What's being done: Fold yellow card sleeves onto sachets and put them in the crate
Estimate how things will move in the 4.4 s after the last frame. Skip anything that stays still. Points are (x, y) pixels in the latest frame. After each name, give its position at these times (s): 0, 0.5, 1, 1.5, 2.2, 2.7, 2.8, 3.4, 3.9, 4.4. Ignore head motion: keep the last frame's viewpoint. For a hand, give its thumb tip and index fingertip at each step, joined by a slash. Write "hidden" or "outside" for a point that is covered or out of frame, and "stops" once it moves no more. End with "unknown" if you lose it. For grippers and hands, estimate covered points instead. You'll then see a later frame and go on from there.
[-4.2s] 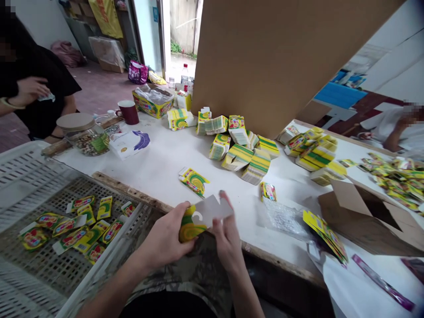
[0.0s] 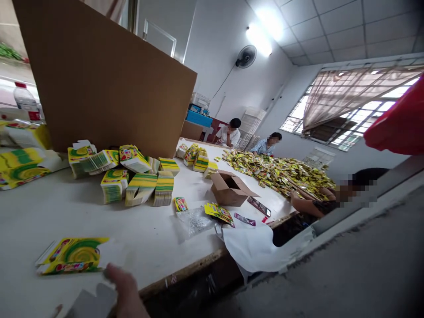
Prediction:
yellow card sleeve: (74, 254) (74, 254) (74, 254) (74, 254) (74, 254) (76, 254) (71, 256) outside outside outside

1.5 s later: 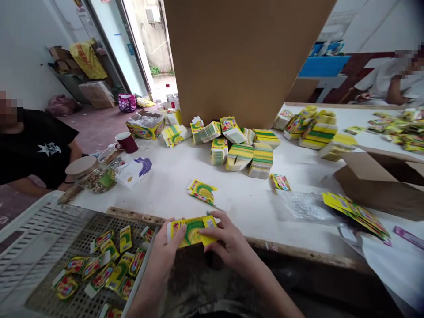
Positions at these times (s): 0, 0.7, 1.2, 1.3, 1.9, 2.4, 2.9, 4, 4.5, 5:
yellow card sleeve: (201, 191) (201, 191) (202, 191) (201, 191) (188, 233) (197, 241) (209, 238) (197, 230) (179, 235) hidden
left hand: (187, 224)/(183, 220) (178, 228)/(176, 222) (137, 232)/(130, 227) (155, 228)/(148, 219) (187, 237)/(190, 221) (199, 260)/(191, 213) (206, 256)/(206, 226) (189, 224)/(180, 215) (168, 228)/(163, 224) unknown
right hand: (206, 244)/(199, 233) (214, 218)/(213, 210) (211, 203)/(211, 198) (212, 203)/(212, 198) (195, 260)/(205, 244) (219, 238)/(210, 240) (214, 225)/(200, 221) (212, 241)/(204, 231) (206, 223)/(210, 201) (210, 205)/(210, 198)

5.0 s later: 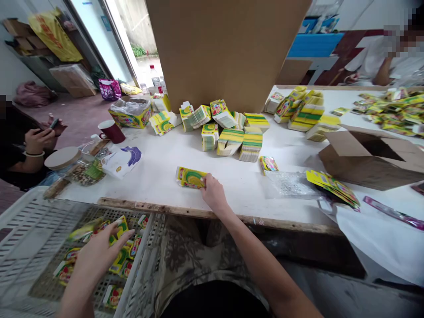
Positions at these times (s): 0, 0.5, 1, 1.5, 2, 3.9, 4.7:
yellow card sleeve: (191, 178) (162, 213) (183, 201) (194, 218) (191, 219) hidden hidden
yellow card sleeve: hidden (190, 180) (190, 180) (190, 180) (190, 180) (167, 206) (192, 226)
right hand: (202, 189)/(202, 182) (175, 238)/(184, 224) (199, 207)/(189, 202) (203, 211)/(198, 193) (198, 220)/(186, 206) (180, 215)/(181, 210) (197, 213)/(180, 207)

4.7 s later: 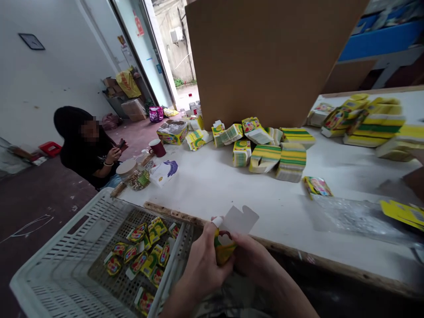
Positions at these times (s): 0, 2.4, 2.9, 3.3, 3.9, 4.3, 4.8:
stack of yellow card sleeves: (242, 154) (241, 153) (239, 159) (227, 193) (226, 188) stops
stack of yellow card sleeves: (265, 158) (265, 158) (265, 158) (265, 158) (256, 165) (229, 174) (235, 158)
right hand: (232, 230)/(213, 221) (238, 142)/(242, 140) (233, 150)/(233, 147) (226, 190)/(214, 174) (249, 158)/(251, 154) (217, 162)/(214, 158) (279, 158)/(290, 147)

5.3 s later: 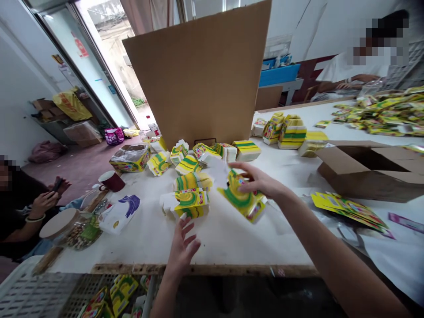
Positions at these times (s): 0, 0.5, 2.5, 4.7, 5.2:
stack of yellow card sleeves: (241, 194) (183, 242) (194, 236) (216, 246) (214, 239)
left hand: (195, 236)/(186, 216) (166, 237)/(162, 230) unknown
right hand: (237, 190)/(229, 167) (195, 247)/(187, 217) (205, 239)/(204, 237) (233, 215)/(224, 219) (236, 197)/(238, 207)

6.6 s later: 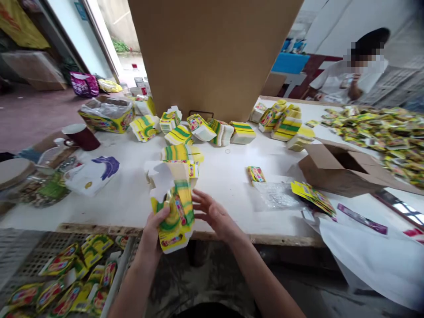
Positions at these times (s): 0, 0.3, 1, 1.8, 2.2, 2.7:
stack of yellow card sleeves: (174, 210) (160, 210) (148, 222) (138, 241) (140, 245) (140, 246)
left hand: (172, 208)/(175, 200) (149, 209)/(155, 199) unknown
right hand: (209, 206)/(195, 191) (176, 233)/(178, 221) (172, 245)/(177, 207) (174, 217)/(177, 215) (178, 217)/(178, 220) (182, 215)/(180, 221)

